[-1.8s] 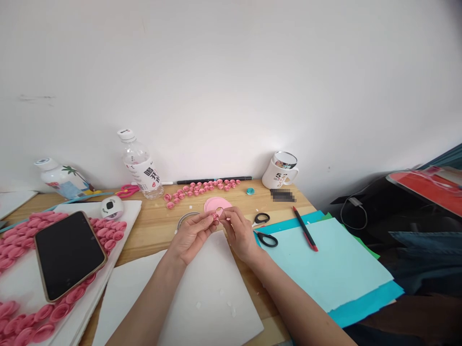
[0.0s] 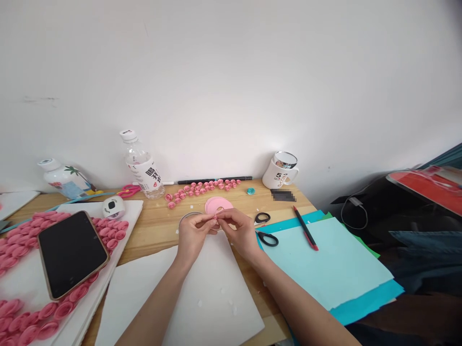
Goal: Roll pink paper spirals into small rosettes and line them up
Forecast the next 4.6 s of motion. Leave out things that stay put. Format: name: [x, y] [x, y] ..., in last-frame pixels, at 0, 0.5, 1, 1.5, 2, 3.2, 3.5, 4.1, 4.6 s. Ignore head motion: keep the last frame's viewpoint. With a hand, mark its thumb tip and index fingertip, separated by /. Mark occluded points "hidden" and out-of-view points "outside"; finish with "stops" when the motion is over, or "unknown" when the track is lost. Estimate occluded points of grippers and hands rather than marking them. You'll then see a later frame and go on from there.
small pink paper rosette: [217, 220] [222, 208] [215, 189] [213, 191] hidden hidden hidden hidden hidden
left hand: [225, 219]/[224, 215] [219, 218]/[218, 207] [208, 219]/[212, 214] [208, 221]/[210, 223] [208, 221]/[209, 228] [192, 224]/[200, 221] [183, 214]/[187, 213] unknown
right hand: [226, 219]/[223, 218] [230, 206]/[227, 205] [223, 189]/[221, 193] [223, 191]/[219, 194] unknown

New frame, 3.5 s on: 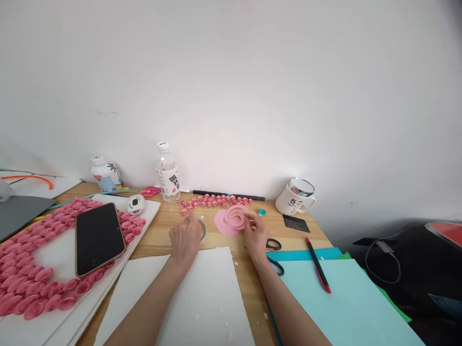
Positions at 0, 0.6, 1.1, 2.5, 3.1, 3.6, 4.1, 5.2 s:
pink paper spiral: [236, 217] [233, 218] [233, 215] [223, 222] [225, 229] [223, 235] [224, 226] [215, 221]
right hand: [251, 216]/[249, 215] [250, 216]/[247, 214] [247, 215]/[245, 213] [234, 220]/[233, 210] [247, 219]/[243, 218] [235, 230]/[235, 228] [242, 226]/[234, 220] [238, 233]/[235, 222]

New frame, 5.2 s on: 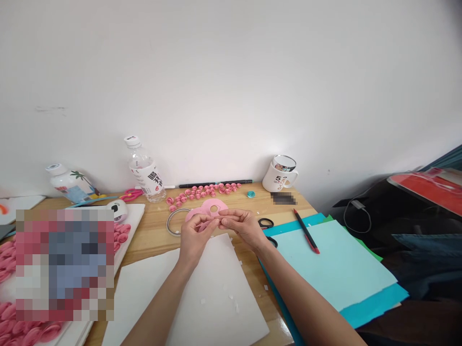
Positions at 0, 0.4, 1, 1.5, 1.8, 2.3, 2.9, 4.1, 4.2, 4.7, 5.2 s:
pink paper spiral: [204, 214] [203, 214] [203, 214] [203, 215] [203, 214] [203, 214] [203, 215] [216, 221] [210, 217] [217, 216] [219, 217]
left hand: [225, 219]/[222, 221] [225, 219]/[222, 221] [226, 219]/[223, 222] [226, 220]/[224, 221] [227, 219]/[224, 222] [225, 219]/[224, 223] [226, 219]/[225, 231] [226, 219]/[224, 233] [225, 219]/[222, 233] [222, 221]/[225, 219] [230, 222]/[228, 211]
right hand: [230, 221]/[225, 211] [229, 221]/[226, 212] [229, 224]/[226, 211] [231, 221]/[226, 210] [231, 220]/[227, 211] [230, 220]/[227, 210] [228, 224]/[232, 219] [228, 226]/[226, 223] [227, 224]/[223, 221] [233, 214]/[233, 215] [235, 213]/[238, 210]

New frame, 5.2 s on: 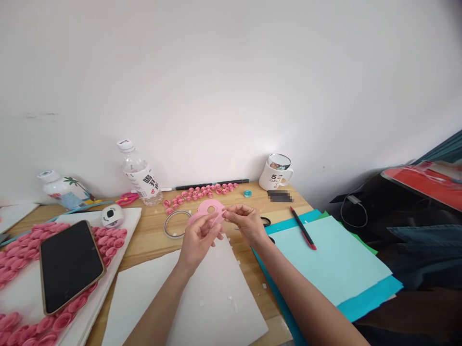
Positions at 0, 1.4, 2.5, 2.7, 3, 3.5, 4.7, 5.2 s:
pink paper spiral: [215, 218] [205, 218] [205, 219] [206, 218] [207, 218] [207, 219] stops
left hand: [226, 223]/[225, 212] [223, 220]/[224, 236] [224, 221]/[225, 236] [221, 219]/[222, 235] [223, 220]/[224, 236] [220, 219]/[222, 235] [222, 220]/[223, 235] [220, 219]/[223, 231]
right hand: [232, 214]/[234, 211] [226, 220]/[228, 219] [227, 220]/[228, 219] [228, 219]/[226, 216] [229, 219]/[228, 214] [229, 218]/[226, 215] [229, 219]/[229, 218] [230, 217]/[228, 213]

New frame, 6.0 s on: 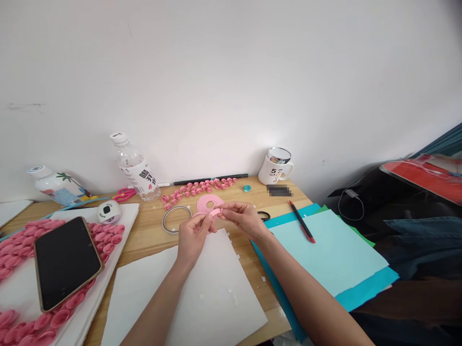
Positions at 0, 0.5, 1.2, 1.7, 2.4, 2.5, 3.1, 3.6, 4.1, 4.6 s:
pink paper spiral: [214, 213] [215, 216] [217, 212] [218, 214] [218, 214] [219, 211] [219, 214] [219, 214] [223, 226] [215, 227]
left hand: [218, 214]/[220, 229] [220, 215]/[223, 228] [220, 215]/[223, 220] [220, 216]/[225, 218] [220, 216]/[224, 219] [219, 216]/[223, 218] [220, 216]/[224, 218] [221, 217]/[224, 216] [204, 220]/[210, 215] [211, 212]/[217, 210]
right hand: [230, 211]/[227, 206] [229, 212]/[229, 210] [231, 209]/[231, 207] [231, 211]/[232, 209] [232, 210]/[234, 208] [234, 207]/[232, 205] [233, 209]/[234, 208] [232, 212]/[233, 210] [239, 212]/[241, 209] [230, 214]/[232, 212]

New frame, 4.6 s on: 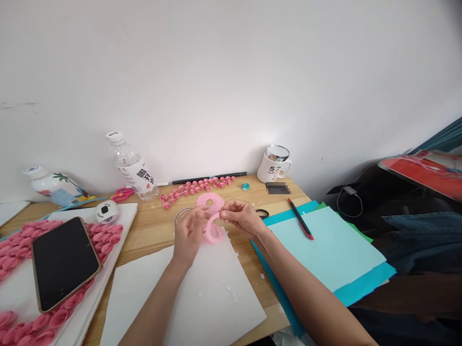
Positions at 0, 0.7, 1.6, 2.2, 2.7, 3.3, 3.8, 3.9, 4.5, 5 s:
left hand: [209, 210]/[215, 208] [221, 215]/[223, 210] stops

